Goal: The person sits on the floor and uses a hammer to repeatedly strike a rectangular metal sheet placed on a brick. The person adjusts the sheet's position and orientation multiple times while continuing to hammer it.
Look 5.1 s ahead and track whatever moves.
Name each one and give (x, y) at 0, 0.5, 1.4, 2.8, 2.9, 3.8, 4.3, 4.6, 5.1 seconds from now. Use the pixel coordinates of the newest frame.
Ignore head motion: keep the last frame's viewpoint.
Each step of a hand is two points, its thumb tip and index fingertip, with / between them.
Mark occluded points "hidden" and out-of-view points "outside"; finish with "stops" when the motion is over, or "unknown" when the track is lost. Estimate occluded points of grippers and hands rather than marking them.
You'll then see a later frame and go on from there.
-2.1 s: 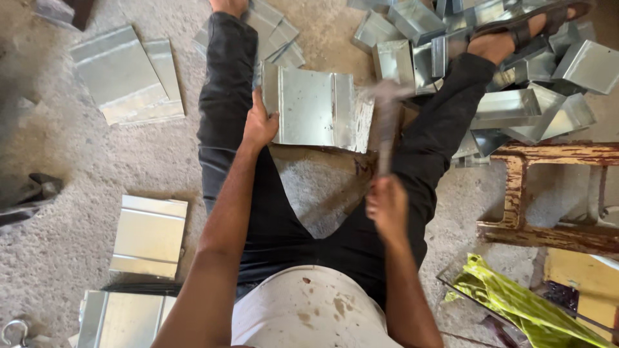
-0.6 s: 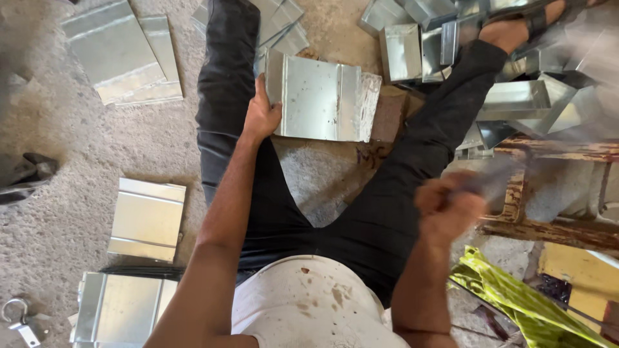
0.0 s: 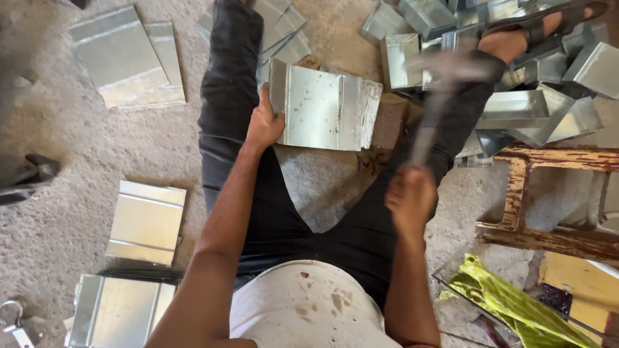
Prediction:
hammer: (433, 111) (359, 131) (418, 108) (443, 101) (550, 166) (480, 172) (560, 187) (363, 126) (546, 156)
rectangular metal sheet with bent edges: (314, 107) (315, 106) (316, 115) (314, 127) stops
left hand: (281, 114)/(263, 83) (282, 113)/(263, 82) (282, 121)/(264, 90) (281, 129)/(263, 98) stops
right hand: (416, 174)/(403, 176) (372, 166)/(370, 173) (407, 174)/(399, 172) (423, 175)/(415, 174) (481, 198)/(463, 178) (415, 176)/(413, 166) (491, 196)/(469, 175) (369, 157)/(370, 163) (484, 199)/(454, 178)

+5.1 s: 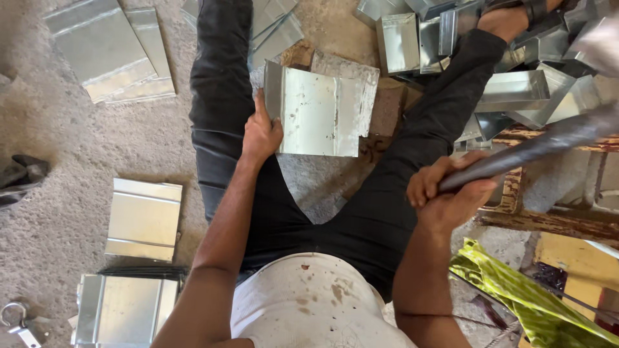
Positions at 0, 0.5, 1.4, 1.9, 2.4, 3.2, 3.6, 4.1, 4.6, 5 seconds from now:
hammer: (546, 143) (430, 64) (439, 145) (473, 123) (438, 106) (465, 148) (407, 114) (371, 117) (350, 126) (451, 137)
rectangular metal sheet with bent edges: (311, 111) (314, 110) (311, 108) (308, 94) (306, 97) (304, 88) (303, 87) (301, 88) (300, 80) (301, 76)
left hand: (277, 120)/(256, 88) (279, 124)/(259, 90) (275, 116)/(257, 83) (273, 105)/(253, 73) (273, 105)/(254, 73) (271, 98)/(251, 67) (270, 98)/(251, 66) (268, 93)/(250, 59) (267, 88)/(248, 56) (267, 86)/(249, 55)
right hand: (482, 189)/(452, 167) (415, 131)/(405, 139) (394, 164)/(389, 158) (425, 167)/(410, 161) (414, 164)/(400, 163) (412, 176)/(404, 165) (403, 167)/(391, 169) (376, 154)/(371, 156) (364, 158)/(371, 152) (405, 175)/(400, 164)

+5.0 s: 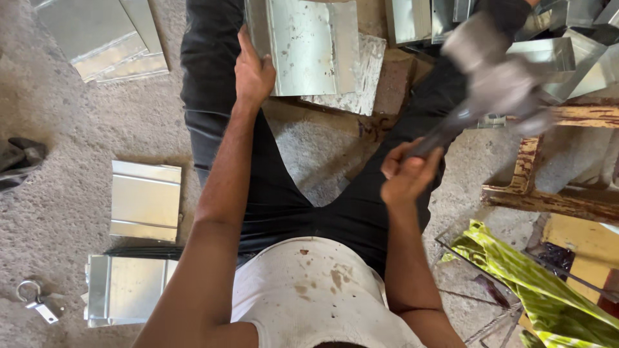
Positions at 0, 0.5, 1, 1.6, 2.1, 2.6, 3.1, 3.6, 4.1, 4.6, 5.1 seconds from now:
hammer: (462, 116) (468, 104) (376, 109) (357, 105) (398, 103) (400, 115) (381, 111) (378, 119) (373, 110) (563, 223) (581, 81)
rectangular metal sheet with bent edges: (302, 46) (304, 45) (302, 45) (298, 48) (321, 52) (324, 69) (324, 62) (325, 85) (326, 96) (321, 89) (320, 88)
left hand: (265, 59)/(244, 23) (267, 58)/(244, 22) (266, 59)/(244, 24) (261, 58)/(238, 25) (316, 105)/(345, 101) (336, 106)/(351, 81) (345, 69)/(347, 39) (349, 78)/(336, 39) (338, 78)/(335, 50) (337, 79)/(335, 48) (335, 78)/(331, 47)
right hand: (410, 157)/(405, 145) (421, 163)/(413, 157) (373, 160)/(369, 160) (371, 138)/(373, 138) (400, 129)/(381, 135) (389, 144)/(382, 151) (368, 149)/(371, 148) (368, 150)/(367, 153) (376, 141)/(365, 153) (472, 171)/(459, 142) (497, 137)/(461, 120)

